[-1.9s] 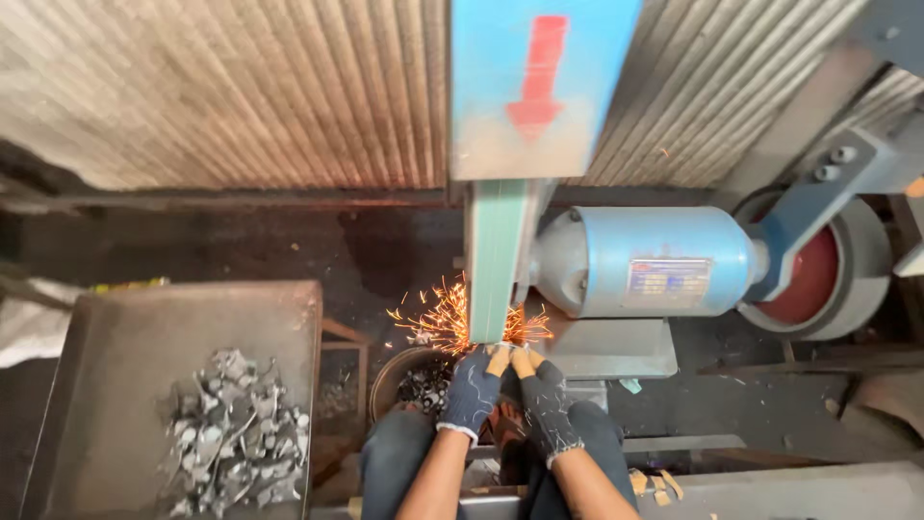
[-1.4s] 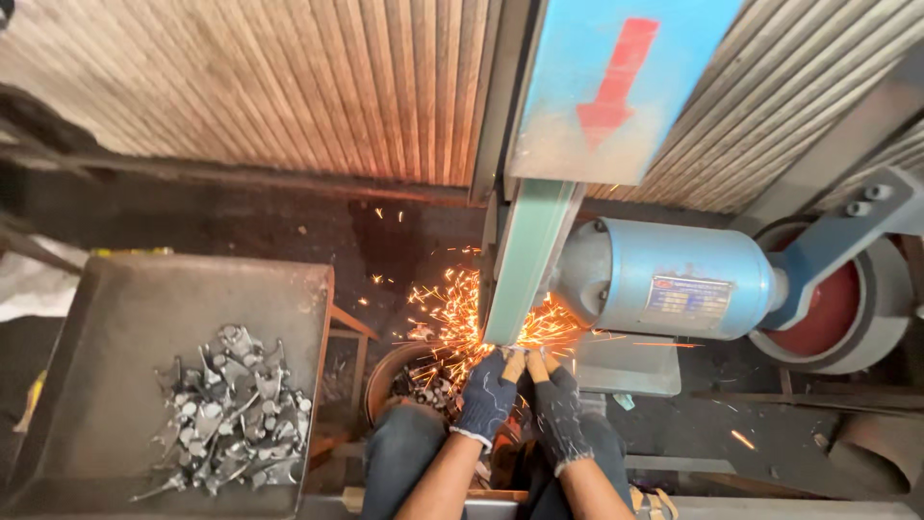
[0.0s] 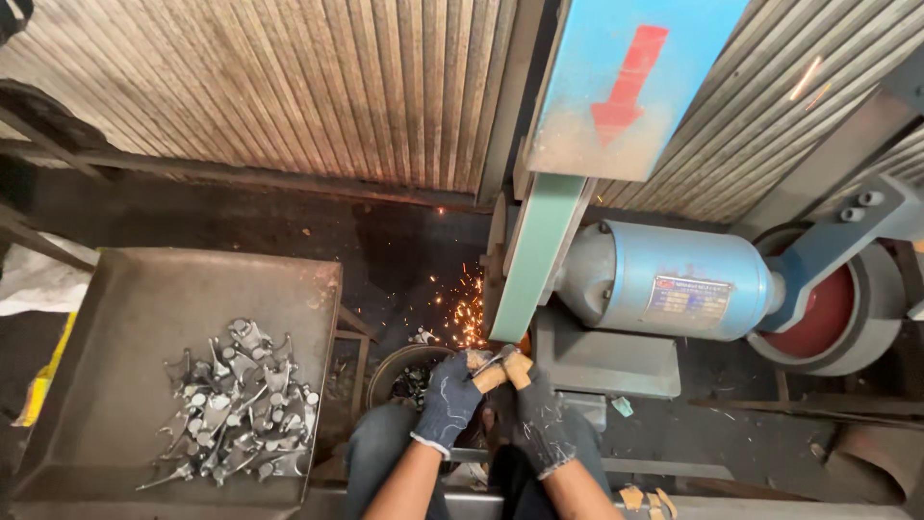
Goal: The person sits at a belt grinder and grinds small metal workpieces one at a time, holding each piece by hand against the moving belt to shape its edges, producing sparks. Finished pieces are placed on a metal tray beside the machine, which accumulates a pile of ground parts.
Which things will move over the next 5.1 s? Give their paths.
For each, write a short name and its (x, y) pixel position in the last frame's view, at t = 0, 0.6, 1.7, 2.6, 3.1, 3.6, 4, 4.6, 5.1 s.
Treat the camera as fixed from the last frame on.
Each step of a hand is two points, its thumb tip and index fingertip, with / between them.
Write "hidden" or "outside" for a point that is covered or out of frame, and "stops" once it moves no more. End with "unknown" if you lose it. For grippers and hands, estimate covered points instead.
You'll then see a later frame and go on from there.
small forked metal workpiece: (494, 360) (490, 344) (514, 351) (491, 356) (494, 396) (502, 384) (491, 352) (494, 388) (498, 349)
left hand: (515, 366)/(512, 358) (495, 344)/(492, 341) (523, 367)/(523, 364) (501, 364)/(513, 351) (495, 428)/(494, 386) (515, 418)/(516, 392) (503, 357)/(513, 352) (504, 415)/(509, 390) (497, 353)/(492, 351)
right hand: (503, 349)/(483, 356) (497, 349)/(491, 357) (530, 362)/(517, 362) (470, 373)/(471, 369) (488, 438)/(510, 380) (501, 412)/(489, 375) (482, 366)/(476, 361) (504, 396)/(488, 401) (500, 350)/(487, 358)

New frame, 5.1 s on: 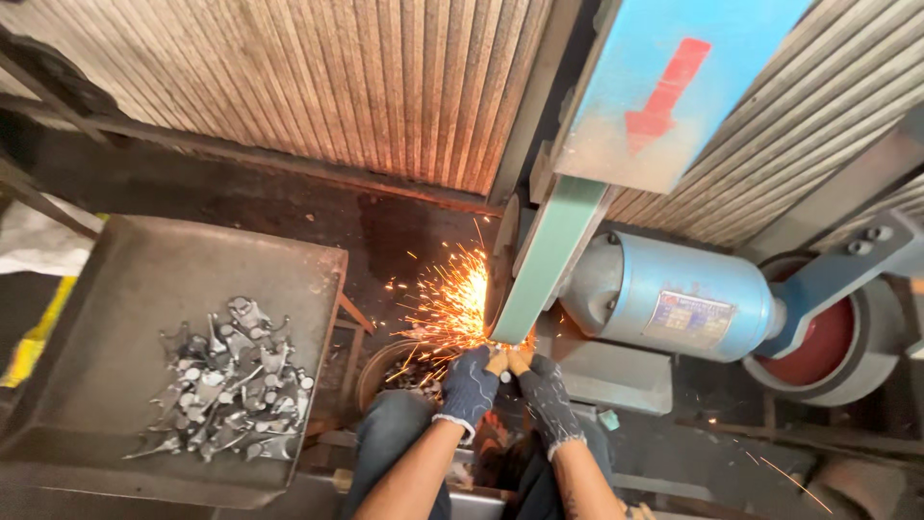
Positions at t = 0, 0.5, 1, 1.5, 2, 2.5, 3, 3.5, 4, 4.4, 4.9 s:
small forked metal workpiece: (505, 351) (529, 345) hidden hidden hidden hidden hidden hidden hidden hidden hidden
small forked metal workpiece: hidden hidden hidden (458, 399) (495, 346) (519, 349) (534, 348) (506, 346) (508, 345) (501, 355) (495, 341)
left hand: (504, 356)/(499, 353) (535, 357)/(530, 358) (286, 329)/(267, 312) (435, 407)/(431, 394) (490, 359)/(487, 358) (516, 348)/(513, 348) (532, 358)/(533, 352) (508, 370)/(504, 348) (508, 344)/(501, 340) (518, 356)/(518, 352) (508, 341)/(509, 341)
right hand: (507, 352)/(494, 359) (545, 328)/(523, 331) (456, 440)/(451, 407) (480, 406)/(467, 389) (499, 334)/(480, 340) (527, 348)/(521, 347) (540, 361)/(549, 342) (507, 359)/(505, 347) (510, 341)/(499, 343) (514, 351)/(502, 346) (507, 344)/(499, 346)

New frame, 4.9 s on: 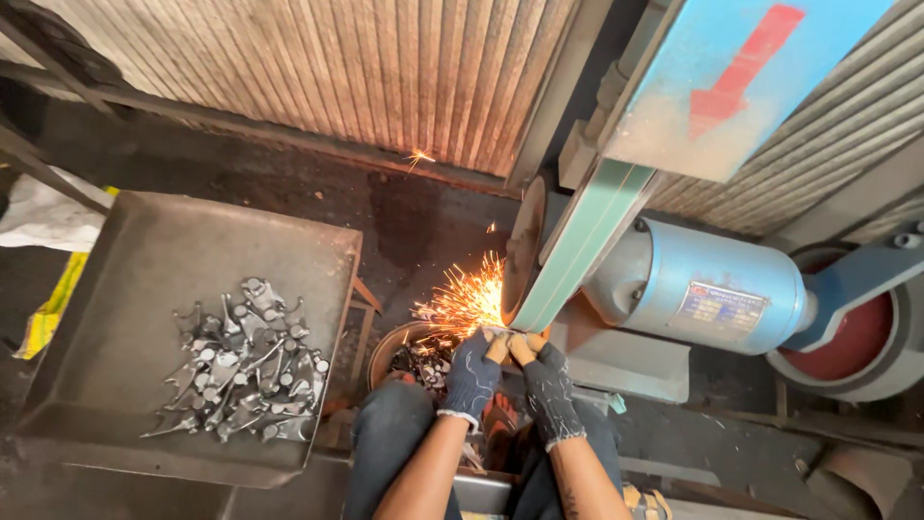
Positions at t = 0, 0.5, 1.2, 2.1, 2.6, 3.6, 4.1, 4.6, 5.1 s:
small forked metal workpiece: (504, 334) (521, 337) (530, 339) (508, 354) (513, 387) (508, 357) (512, 373) (516, 336) (540, 330)
left hand: (518, 335)/(518, 334) (526, 330)/(518, 330) (537, 369)/(531, 363) (521, 344)/(532, 341) (514, 413)/(517, 376) (519, 348)/(531, 342) (518, 404)/(529, 362) (512, 340)/(505, 345) (541, 337)/(547, 332)
right hand: (516, 337)/(507, 338) (533, 335)/(520, 333) (538, 353)/(527, 349) (494, 356)/(494, 341) (506, 410)/(510, 370) (491, 340)/(489, 340) (523, 377)/(508, 378) (517, 336)/(504, 343) (560, 321)/(538, 318)

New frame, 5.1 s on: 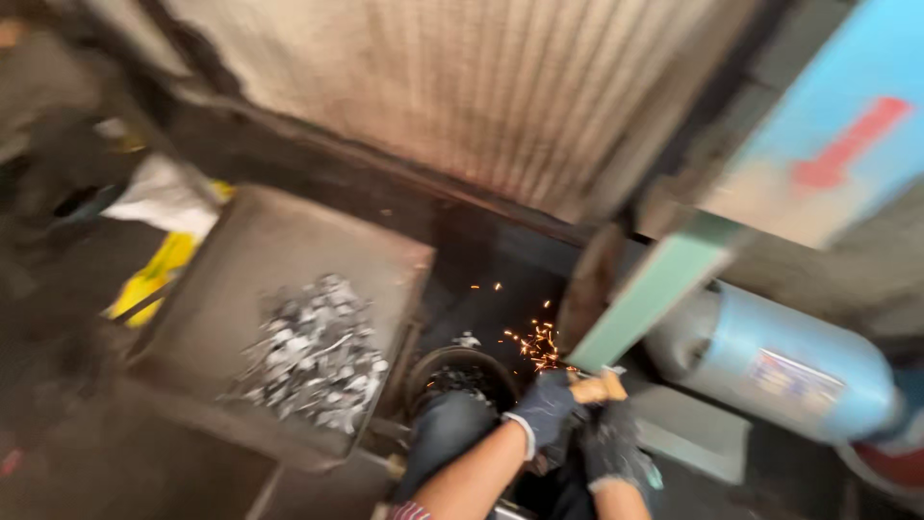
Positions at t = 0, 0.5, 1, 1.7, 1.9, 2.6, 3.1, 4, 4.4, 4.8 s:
small forked metal workpiece: hidden hidden (539, 431) (549, 380) (574, 379) (594, 387) (561, 374) (567, 384) (557, 371) (569, 374)
left hand: (594, 380)/(599, 377) (377, 330)/(376, 322) (518, 427)/(520, 423) (558, 381)/(559, 383) (570, 375)/(570, 377) (593, 392)/(598, 393) (558, 396)/(559, 386) (566, 381)/(569, 378) (567, 372)/(571, 370) (570, 365)/(564, 365)
right hand: (613, 369)/(590, 362) (497, 456)/(506, 429) (558, 437)/(553, 418) (555, 371)/(539, 373) (580, 385)/(570, 382) (593, 407)/(605, 394) (538, 402)/(561, 372) (566, 382)/(562, 382) (558, 375)/(552, 380) (577, 375)/(566, 370)

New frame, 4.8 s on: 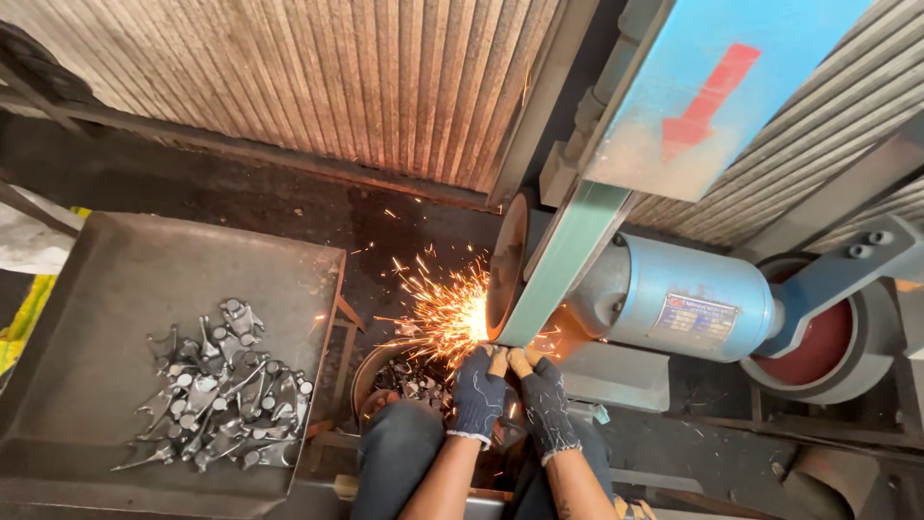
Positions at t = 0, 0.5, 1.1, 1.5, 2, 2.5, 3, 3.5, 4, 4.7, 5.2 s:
small forked metal workpiece: (504, 348) (515, 353) (493, 393) (501, 371) (500, 363) (502, 425) (498, 355) (497, 370) (483, 354) (527, 345) hidden
left hand: (502, 340)/(497, 340) (519, 349)/(516, 341) (482, 411)/(486, 394) (499, 350)/(518, 355) (509, 389)/(518, 370) (508, 440)/(505, 408) (508, 353)/(519, 353) (506, 380)/(518, 364) (488, 367)/(483, 360) (538, 353)/(534, 357) (266, 310)/(227, 288)
right hand: (512, 347)/(501, 344) (523, 346)/(511, 349) (494, 418)/(491, 412) (485, 378)/(482, 353) (487, 378)/(487, 365) (511, 428)/(481, 422) (473, 366)/(470, 364) (492, 381)/(490, 360) (491, 363)/(484, 367) (543, 334)/(524, 340) (466, 420)/(472, 402)

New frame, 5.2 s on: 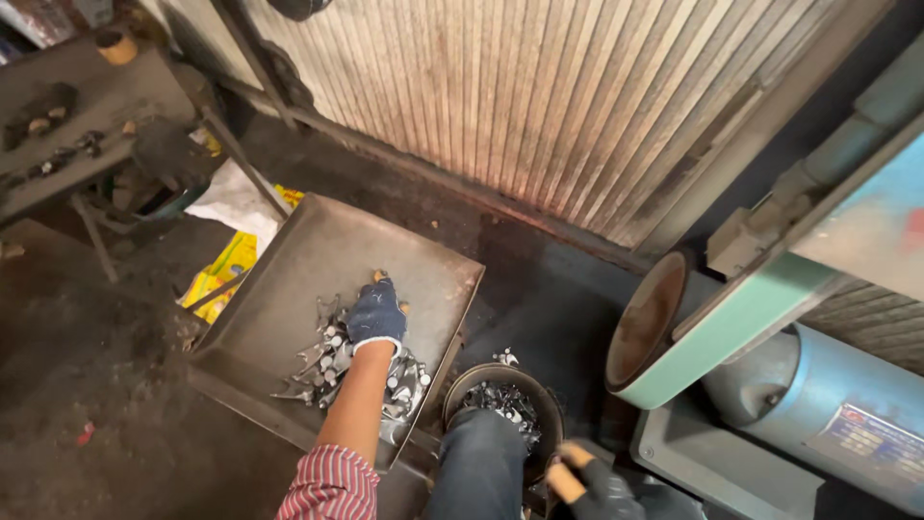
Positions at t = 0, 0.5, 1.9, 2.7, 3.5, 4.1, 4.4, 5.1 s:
small forked metal workpiece: hidden hidden (632, 418) (617, 438) (607, 406) (612, 406) (611, 403) (631, 414)
left hand: (408, 305)/(384, 278) (472, 336)/(456, 321) (631, 414)/(620, 411) (614, 448)/(607, 435) (618, 418)/(605, 409) (601, 404)/(609, 396) (614, 403)/(610, 396) (638, 415)/(629, 410)
right hand: (560, 468)/(569, 453) (539, 467)/(548, 445) (646, 416)/(627, 409) (619, 446)/(643, 424) (632, 403)/(608, 393) (608, 407)/(600, 407) (619, 410)/(604, 410) (642, 418)/(625, 411)

